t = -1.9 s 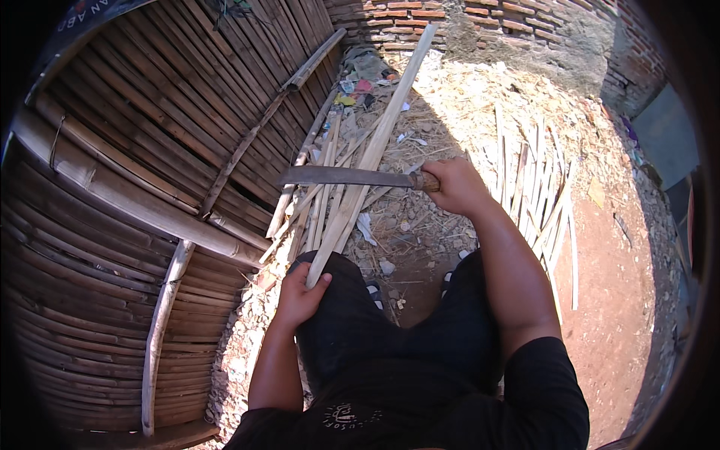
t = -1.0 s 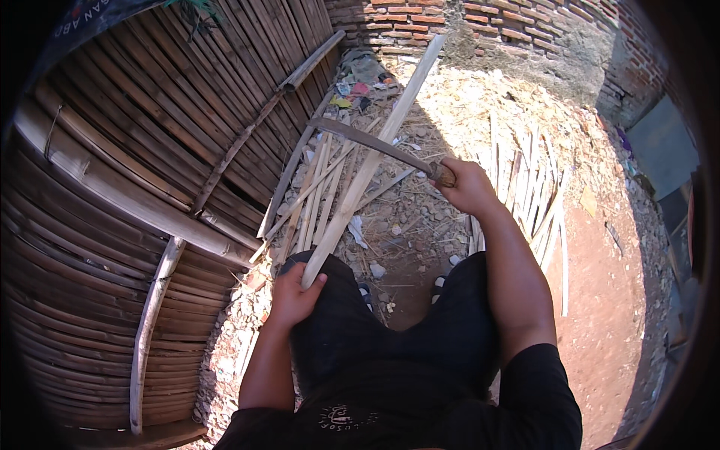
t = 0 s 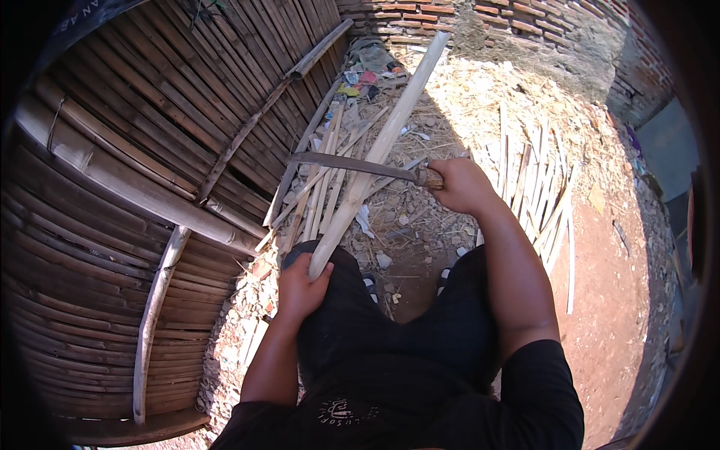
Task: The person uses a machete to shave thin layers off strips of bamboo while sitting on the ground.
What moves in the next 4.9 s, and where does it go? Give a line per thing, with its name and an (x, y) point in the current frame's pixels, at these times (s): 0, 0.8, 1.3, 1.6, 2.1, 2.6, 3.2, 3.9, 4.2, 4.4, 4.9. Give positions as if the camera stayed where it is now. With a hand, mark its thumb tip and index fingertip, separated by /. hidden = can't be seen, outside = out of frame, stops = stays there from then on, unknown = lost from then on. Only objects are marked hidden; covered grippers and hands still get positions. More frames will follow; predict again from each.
machete with wooden handle: (367, 166) (401, 128) (354, 200) (344, 207) (344, 206) (377, 153) (356, 193) (341, 212) (363, 171) (376, 159) (364, 177)
right hand: (434, 191)/(431, 176) (443, 174)/(455, 166) (419, 206)/(418, 192) (416, 211)/(411, 197) (416, 212)/(413, 198) (430, 185)/(439, 174) (422, 205)/(421, 190) (413, 214)/(410, 198) (423, 194)/(429, 178) (432, 188)/(438, 174) (430, 195)/(425, 179)

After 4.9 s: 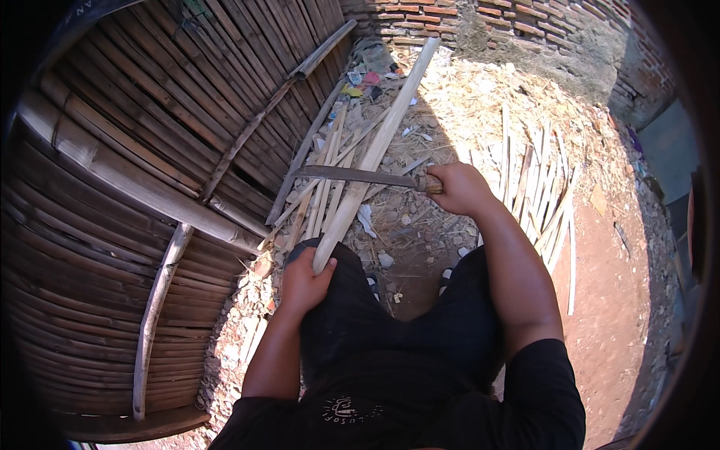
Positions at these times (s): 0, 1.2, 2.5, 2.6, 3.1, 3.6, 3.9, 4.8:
machete with wooden handle: (367, 175) (350, 195) (357, 183) (376, 158) (348, 197) (337, 226) (373, 160) (355, 191)
right hand: (432, 194)/(428, 178) (419, 202)/(418, 187) (426, 199)/(424, 183) (433, 189)/(437, 174) (421, 203)/(418, 187) (411, 219)/(408, 204) (433, 191)/(436, 176) (422, 202)/(423, 186)

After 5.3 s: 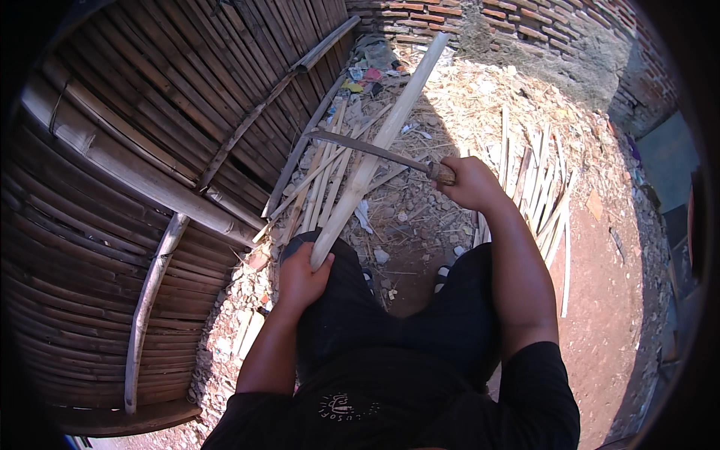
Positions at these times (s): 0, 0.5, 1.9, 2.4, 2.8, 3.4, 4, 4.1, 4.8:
machete with wooden handle: (382, 153) (367, 181) (342, 199) (337, 217) (365, 171) stops
right hand: (433, 188)/(442, 176) (425, 202)/(431, 188) (409, 209)/(413, 193) (404, 218)/(404, 204) (424, 193)/(427, 178) stops

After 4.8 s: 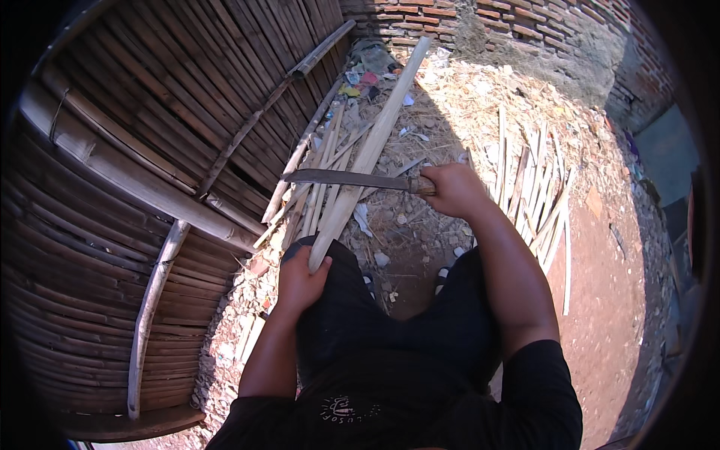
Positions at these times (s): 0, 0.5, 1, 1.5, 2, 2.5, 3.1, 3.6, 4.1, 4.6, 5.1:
machete with wooden handle: (359, 179) (386, 136) (352, 190) (344, 199) (359, 185) (377, 154) (377, 157) (380, 151) (381, 150) (346, 203) (349, 198)
right hand: (424, 196)/(427, 182) (434, 176)/(445, 168) (417, 201)/(419, 185) (410, 207)/(415, 191) (419, 203)/(423, 185) (429, 189)/(436, 175) (425, 191)/(434, 177) (427, 189)/(437, 177) (427, 186)/(439, 175) (411, 204)/(418, 190) (417, 204)/(419, 186)

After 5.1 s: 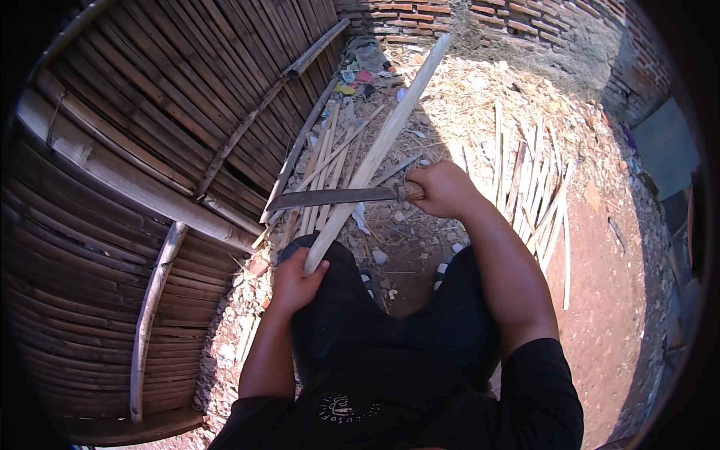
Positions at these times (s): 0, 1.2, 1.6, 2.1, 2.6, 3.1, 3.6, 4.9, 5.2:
machete with wooden handle: (345, 196) (347, 201) (367, 158) (365, 160) (343, 199) (334, 219) (357, 176) (373, 149) (339, 202)
long pale bamboo strip: (377, 151) (369, 165) (360, 159) (366, 168) (363, 167) (362, 168) (369, 168) (371, 167) (363, 163)
left hand: (326, 263)/(315, 255) (319, 282)/(310, 275) stops
right hand: (414, 200)/(415, 183) (416, 202)/(417, 190) (422, 191)/(424, 174) (418, 192)/(425, 177) (404, 206)/(410, 188) (400, 216)/(405, 200) (415, 198)/(421, 185) (426, 181)/(432, 167) (411, 202)/(411, 188)

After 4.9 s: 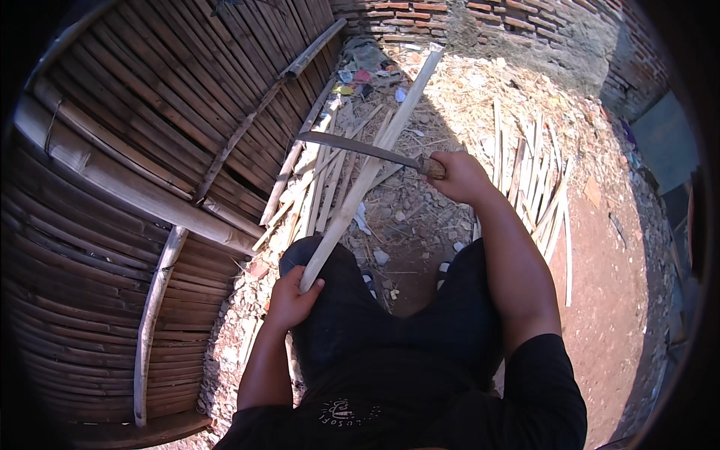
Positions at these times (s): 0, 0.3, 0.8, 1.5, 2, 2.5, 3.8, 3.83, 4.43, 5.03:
machete with wooden handle: (372, 150) (340, 203) (339, 217) (334, 221) (366, 163) (379, 148) (349, 198) (352, 191) (335, 220) (326, 226)
long pale bamboo strip: (371, 168) (363, 163) (365, 170) (360, 165) (370, 168) (370, 172) (357, 164) stops
right hand: (427, 180)/(432, 167) (411, 203)/(412, 188) (405, 213)/(411, 198) (405, 213)/(403, 198) (422, 193)/(426, 178) (427, 186)/(435, 171) (409, 208)/(416, 192) (410, 205)/(419, 189) (403, 209)/(402, 197) (401, 215)/(394, 204)

